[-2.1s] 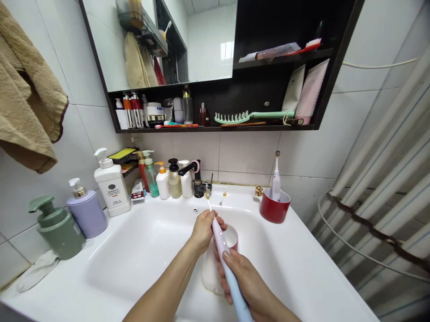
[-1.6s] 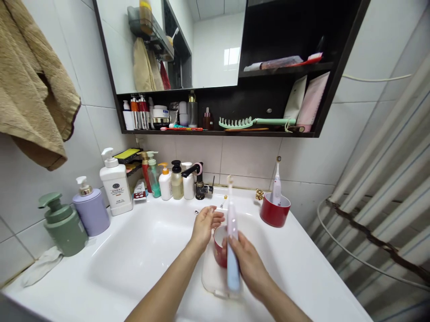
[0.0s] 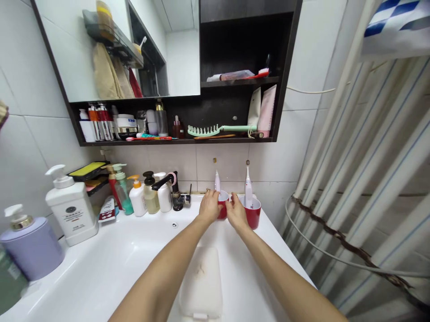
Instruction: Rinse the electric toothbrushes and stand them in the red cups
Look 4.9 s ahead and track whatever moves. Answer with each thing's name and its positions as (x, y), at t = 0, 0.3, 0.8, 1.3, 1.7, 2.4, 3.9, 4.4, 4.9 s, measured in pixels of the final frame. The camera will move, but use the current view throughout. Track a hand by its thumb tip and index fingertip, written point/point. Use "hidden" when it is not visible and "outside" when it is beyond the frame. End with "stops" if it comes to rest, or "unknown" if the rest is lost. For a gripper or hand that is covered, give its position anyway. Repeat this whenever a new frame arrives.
pink electric toothbrush with cartoon print: (249, 192) (249, 192) (249, 192) (250, 196) (226, 228) (198, 235) (192, 275) (193, 278) (204, 263)
red cup with gold ornament: (251, 214) (251, 214) (251, 214) (250, 216) (225, 250) (208, 266) stops
white toothbrush head with yellow bristles: (248, 167) (248, 167) (248, 167) (247, 170) (215, 192) (161, 186) (173, 216) (173, 218) (175, 216)
left hand: (220, 204)/(221, 194) (224, 189)/(205, 162) (195, 181)/(214, 213) (222, 217)/(223, 230) (229, 223)/(221, 212) (184, 208)/(182, 205) (179, 225)/(180, 225) (178, 224)/(178, 224) (194, 213)/(192, 213)
right hand: (228, 200)/(231, 191) (232, 192)/(247, 167) (242, 187)/(231, 215) (247, 217)/(246, 214) (222, 262)/(221, 254) (209, 285)/(208, 278) (191, 276)/(192, 289) (192, 277)/(196, 293) (204, 266)/(203, 276)

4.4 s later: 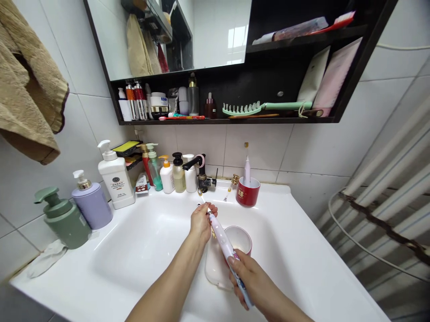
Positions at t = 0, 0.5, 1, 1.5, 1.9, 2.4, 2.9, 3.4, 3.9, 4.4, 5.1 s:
pink electric toothbrush with cartoon print: (228, 255) (238, 244) (241, 241) (233, 255) (230, 255) (232, 257) (232, 255) (232, 256) (232, 256) (238, 233) (239, 231)
red cup with gold ornament: (238, 244) (238, 244) (238, 244) (238, 244) (238, 244) (238, 244) (238, 244) (238, 244) (238, 244) (238, 244) (241, 258)
white toothbrush head with yellow bristles: (203, 199) (206, 196) (208, 194) (211, 192) (203, 194) (211, 198) (212, 195) (214, 195) (213, 194) (232, 172) (241, 194)
left hand: (208, 204)/(209, 205) (221, 197)/(220, 197) (231, 199)/(231, 197) (215, 201)/(216, 203) (210, 200)/(210, 204) (219, 206)/(217, 210) (221, 205)/(222, 211) (222, 205)/(223, 211) (222, 204)/(223, 211) (232, 204)/(234, 201) (238, 261)/(245, 261)
right hand: (228, 254)/(231, 269) (240, 246)/(237, 256) (244, 244)/(236, 245) (235, 258)/(232, 267) (229, 258)/(228, 270) (230, 257)/(230, 267) (232, 253)/(229, 262) (231, 254)/(230, 263) (231, 253)/(228, 262) (236, 223)/(232, 224) (242, 229)/(238, 227)

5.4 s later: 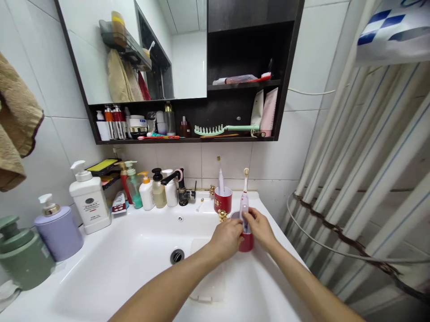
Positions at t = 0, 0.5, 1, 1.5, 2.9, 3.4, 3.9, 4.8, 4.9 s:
pink and blue electric toothbrush: (221, 182) (221, 182) (215, 189) (214, 226) (212, 227) (203, 234) (203, 234) (229, 268) (227, 267)
pink electric toothbrush with cartoon print: (245, 213) (252, 191) (250, 189) (244, 185) stops
red cup with gold ornament: (222, 201) (222, 201) (219, 210) (218, 250) (216, 250) (216, 245) stops
red cup with gold ornament: (243, 234) (253, 210) (249, 209) (244, 203) stops
white toothbrush head with yellow bristles: (219, 163) (219, 163) (212, 167) (211, 195) (205, 198) (188, 206) (188, 206) (211, 204) (211, 204)
white toothbrush head with yellow bristles: (246, 178) (252, 166) (254, 165) (244, 163) stops
left hand: (241, 239)/(245, 236) (246, 206)/(247, 200) (219, 214)/(218, 211) (213, 256)/(219, 253) unknown
right hand: (242, 212)/(239, 209) (252, 191)/(248, 191) (245, 203)/(254, 191) (242, 190)/(251, 185) (208, 229)/(208, 228) unknown

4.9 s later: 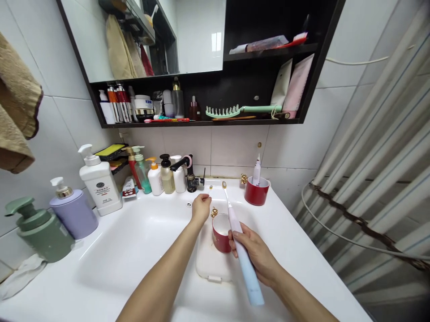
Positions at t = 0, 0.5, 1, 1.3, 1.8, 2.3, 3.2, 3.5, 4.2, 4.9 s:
pink and blue electric toothbrush: (243, 255) (238, 258) (231, 255) (230, 256) (235, 250) (232, 243) (230, 255) (230, 265) stops
white toothbrush head with yellow bristles: (226, 191) (216, 193) (208, 195) (206, 196) (209, 193) (207, 192) (205, 191) (202, 202) (208, 201) (209, 199)
left hand: (211, 197)/(211, 196) (223, 203)/(225, 206) (213, 205)/(216, 206) (211, 205)/(213, 205) (209, 198)/(212, 200) (218, 189)/(219, 190) (207, 202)/(209, 205) (212, 208)/(212, 211) (217, 212)/(218, 215) (218, 210)/(219, 215)
right hand: (233, 232)/(230, 233) (230, 238)/(225, 243) (222, 243)/(216, 238) (221, 243)/(215, 237) (226, 239)/(221, 238) (227, 242)/(222, 233) (226, 247)/(219, 235) (222, 251)/(216, 237) (223, 247)/(216, 238) (224, 241)/(218, 245)

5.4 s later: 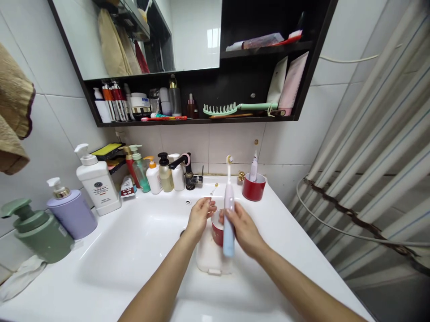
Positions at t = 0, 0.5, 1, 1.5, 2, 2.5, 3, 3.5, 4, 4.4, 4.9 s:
pink and blue electric toothbrush: (229, 220) (224, 216) (231, 170) (230, 162) (229, 166) stops
pink electric toothbrush with cartoon print: (254, 169) (254, 169) (254, 169) (254, 169) (254, 169) (254, 169) (262, 188) (219, 214) (213, 220) (220, 236) (217, 236)
red cup with gold ornament: (220, 229) (226, 235) (230, 190) (233, 182) (230, 184) stops
red cup with gold ornament: (254, 187) (254, 187) (254, 187) (254, 187) (253, 187) (253, 188) (253, 210) (224, 231) (221, 225) stops
white toothbrush head with yellow bristles: (229, 166) (222, 181) (233, 147) (229, 145) stops
white toothbrush head with yellow bristles: (256, 147) (256, 147) (256, 147) (256, 147) (256, 147) (256, 147) (271, 158) (212, 175) (187, 173) (196, 191) (191, 193)
left hand: (212, 201)/(214, 201) (222, 236)/(228, 233) (232, 189)/(235, 189) (234, 181)/(235, 174) (249, 171)/(229, 150) (226, 171)/(239, 195) (242, 192)/(237, 190) (222, 203)/(220, 199) (206, 197)/(203, 198) (204, 200)/(207, 202) (199, 201)/(199, 201)
right hand: (227, 208)/(224, 208) (221, 208)/(221, 212) (236, 183)/(239, 177) (237, 179)/(241, 170) (257, 168)/(262, 148) (253, 170)/(252, 182) (255, 211)/(255, 210) (224, 236)/(224, 236) (226, 225)/(220, 216) (218, 239)/(214, 237) (216, 244)/(212, 243)

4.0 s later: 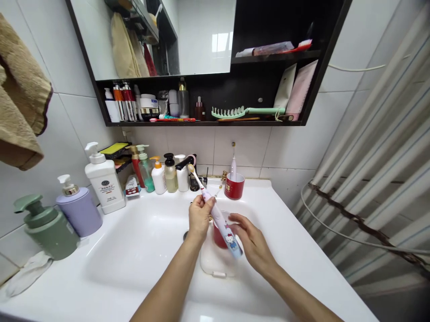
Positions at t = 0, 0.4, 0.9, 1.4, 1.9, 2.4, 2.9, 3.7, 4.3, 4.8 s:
pink electric toothbrush with cartoon print: (220, 222) (228, 237) (225, 237) (229, 230) (234, 226) (227, 243) (225, 244) (228, 244) (228, 239) (228, 244)
white toothbrush head with yellow bristles: (194, 174) (202, 192) (198, 194) (212, 188) (207, 189) (201, 191) (200, 191) (204, 192) stops
left hand: (215, 199)/(212, 200) (212, 202)/(214, 204) (206, 203)/(206, 203) (210, 195)/(210, 195) (221, 194)/(220, 193) (206, 198)/(207, 200) (208, 200)/(207, 202) (212, 201)/(212, 203) (215, 202)/(216, 204) (219, 202)/(220, 206)
right hand: (234, 227)/(228, 218) (226, 241)/(222, 239) (224, 246)/(220, 245) (229, 239)/(223, 236) (233, 235)/(225, 230) (223, 247)/(219, 247) (221, 243)/(222, 251) (224, 241)/(220, 245) (224, 242)/(220, 239) (223, 240)/(221, 246)

